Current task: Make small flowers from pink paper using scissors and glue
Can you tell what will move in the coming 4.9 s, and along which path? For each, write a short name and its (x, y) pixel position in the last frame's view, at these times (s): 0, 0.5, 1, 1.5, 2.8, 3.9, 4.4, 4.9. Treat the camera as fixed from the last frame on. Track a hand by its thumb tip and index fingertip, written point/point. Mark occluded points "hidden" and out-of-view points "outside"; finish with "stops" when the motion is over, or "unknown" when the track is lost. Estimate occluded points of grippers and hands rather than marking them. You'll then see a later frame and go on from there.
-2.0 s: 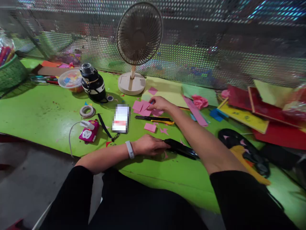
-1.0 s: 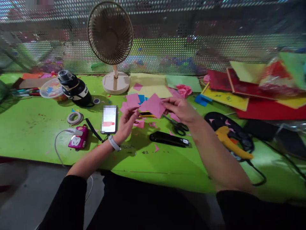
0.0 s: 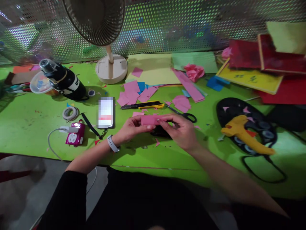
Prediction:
pink paper square: (151, 120) (150, 121) (152, 121) (151, 120) (154, 123) (157, 118) (150, 121) (152, 127)
left hand: (152, 126)/(154, 121) (154, 128)/(155, 122) (154, 127)/(154, 123) (153, 126)/(153, 122) (153, 129)/(151, 116) (145, 122)/(145, 107) (149, 120)/(146, 125) (155, 130)/(152, 132)
right hand: (159, 122)/(158, 121) (158, 124)/(159, 121) (157, 124)/(160, 114) (156, 124)/(159, 114) (156, 130)/(155, 109) (164, 124)/(164, 104) (163, 131)/(154, 116) (157, 135)/(153, 134)

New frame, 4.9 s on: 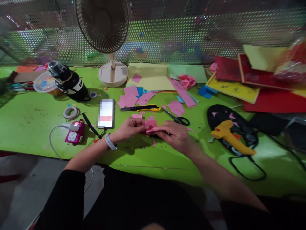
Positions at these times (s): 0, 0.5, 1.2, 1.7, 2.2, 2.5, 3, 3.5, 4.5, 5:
pink paper square: (151, 126) (153, 126) (153, 125) (155, 129) (155, 134) (155, 133) (152, 139) (143, 117) (151, 109) (151, 112)
black scissors: (176, 118) (176, 118) (176, 118) (176, 118) (176, 118) (176, 118) (176, 118) (176, 117) (170, 127) (167, 128)
left hand: (153, 129)/(150, 131) (154, 129)/(157, 127) (153, 126)/(155, 127) (156, 130)/(156, 132) (158, 141)/(155, 143) (158, 138)/(154, 141) (154, 146)/(151, 146) (147, 121)/(144, 123) (157, 112)/(153, 116) (157, 114)/(154, 117)
right hand: (155, 133)/(151, 132) (156, 127)/(158, 129) (156, 127)/(157, 129) (158, 126)/(162, 130) (158, 133)/(162, 140) (153, 135)/(160, 141) (151, 139)/(157, 147) (184, 124)/(187, 123) (166, 138)/(170, 133) (163, 134)/(168, 133)

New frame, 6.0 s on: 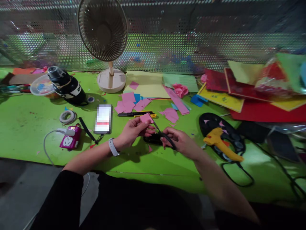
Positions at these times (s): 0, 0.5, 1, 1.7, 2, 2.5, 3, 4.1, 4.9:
pink paper square: (146, 119) (148, 120) (149, 121) (149, 122) (150, 123) (150, 124) (149, 125) (145, 124) (134, 128)
black scissors: (162, 134) (162, 134) (162, 134) (163, 134) (163, 134) (163, 134) (163, 134) (171, 122) (164, 126)
left hand: (151, 121)/(150, 123) (152, 122)/(149, 126) (152, 122)/(148, 126) (150, 120)/(147, 124) (150, 121)/(149, 124) (151, 123)/(150, 125) (150, 123)/(148, 125) (145, 121)/(142, 123) (138, 131)/(132, 135)
right hand: (157, 141)/(164, 140) (157, 142)/(165, 140) (158, 142)/(165, 140) (159, 141)/(166, 141) (158, 141)/(165, 141) (159, 141)/(166, 141) (159, 142)/(165, 141) (170, 128)/(172, 127) (172, 118)/(169, 118)

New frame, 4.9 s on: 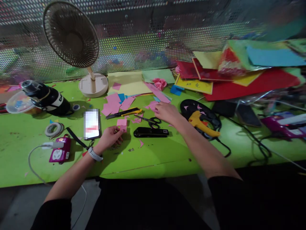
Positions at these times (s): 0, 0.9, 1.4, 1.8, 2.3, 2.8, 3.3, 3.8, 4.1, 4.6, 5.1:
small pink paper piece: (153, 105) (153, 111) (154, 108) (140, 121) stops
left hand: (126, 131)/(122, 135) (134, 123)/(129, 129) (138, 120)/(137, 125) (140, 119)/(141, 120) (141, 121)/(144, 120) (142, 123)/(142, 122) (143, 124)/(142, 124) (143, 124)/(140, 126) (142, 124)/(139, 120) (140, 123)/(137, 117) (142, 127)/(140, 116)
right hand: (156, 112)/(154, 113) (153, 111)/(155, 113) (156, 106)/(157, 108) (144, 125)/(140, 127) (145, 119)/(144, 120) (145, 121)/(144, 120) (145, 121)/(144, 120) (144, 120)/(149, 126) (144, 120)/(150, 126) (144, 128)/(146, 130) (142, 126)/(147, 130)

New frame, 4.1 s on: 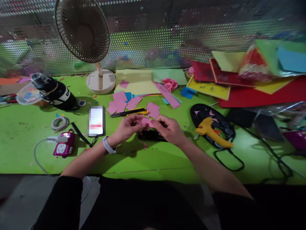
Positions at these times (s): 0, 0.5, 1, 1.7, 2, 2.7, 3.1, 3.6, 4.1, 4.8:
small pink paper piece: (147, 122) (148, 123) (146, 123) (148, 119) (146, 124) (148, 123) (148, 123) (149, 123) (149, 130) (146, 129)
left hand: (149, 126)/(145, 121) (147, 125)/(143, 118) (148, 129)/(147, 117) (145, 119)/(144, 121) (145, 125)/(142, 126) (149, 129)/(149, 127) (150, 127)/(151, 127) (149, 127)/(150, 128) (152, 134)/(151, 138) (146, 132)/(143, 133)
right hand: (150, 123)/(156, 129) (151, 131)/(152, 132) (148, 128)/(153, 132) (149, 125)/(151, 131) (153, 130)/(147, 126) (149, 123)/(150, 124) (150, 123)/(150, 124) (151, 122)/(154, 122) (149, 128)/(153, 133) (150, 127)/(152, 135)

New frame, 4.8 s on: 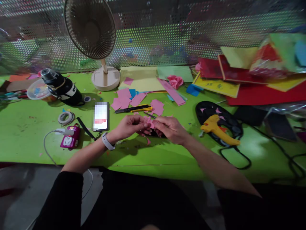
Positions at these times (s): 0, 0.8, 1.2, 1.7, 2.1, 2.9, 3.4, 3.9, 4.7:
black scissors: (152, 116) (164, 119) (159, 116) (161, 118) (160, 118) (160, 119) stops
small pink paper piece: (150, 123) (138, 115) (143, 106) (149, 107) (149, 107) (148, 107) (148, 108) stops
left hand: (150, 125)/(147, 127) (139, 116)/(138, 118) (146, 106)/(144, 109) (150, 105)/(148, 109) (151, 107)/(148, 112) (150, 107)/(148, 111) (150, 108)/(149, 112) stops
right hand: (154, 121)/(156, 129) (173, 124)/(174, 120) (158, 124)/(161, 120) (156, 128)/(162, 123) (155, 129)/(161, 124) (155, 129)/(162, 125) stops

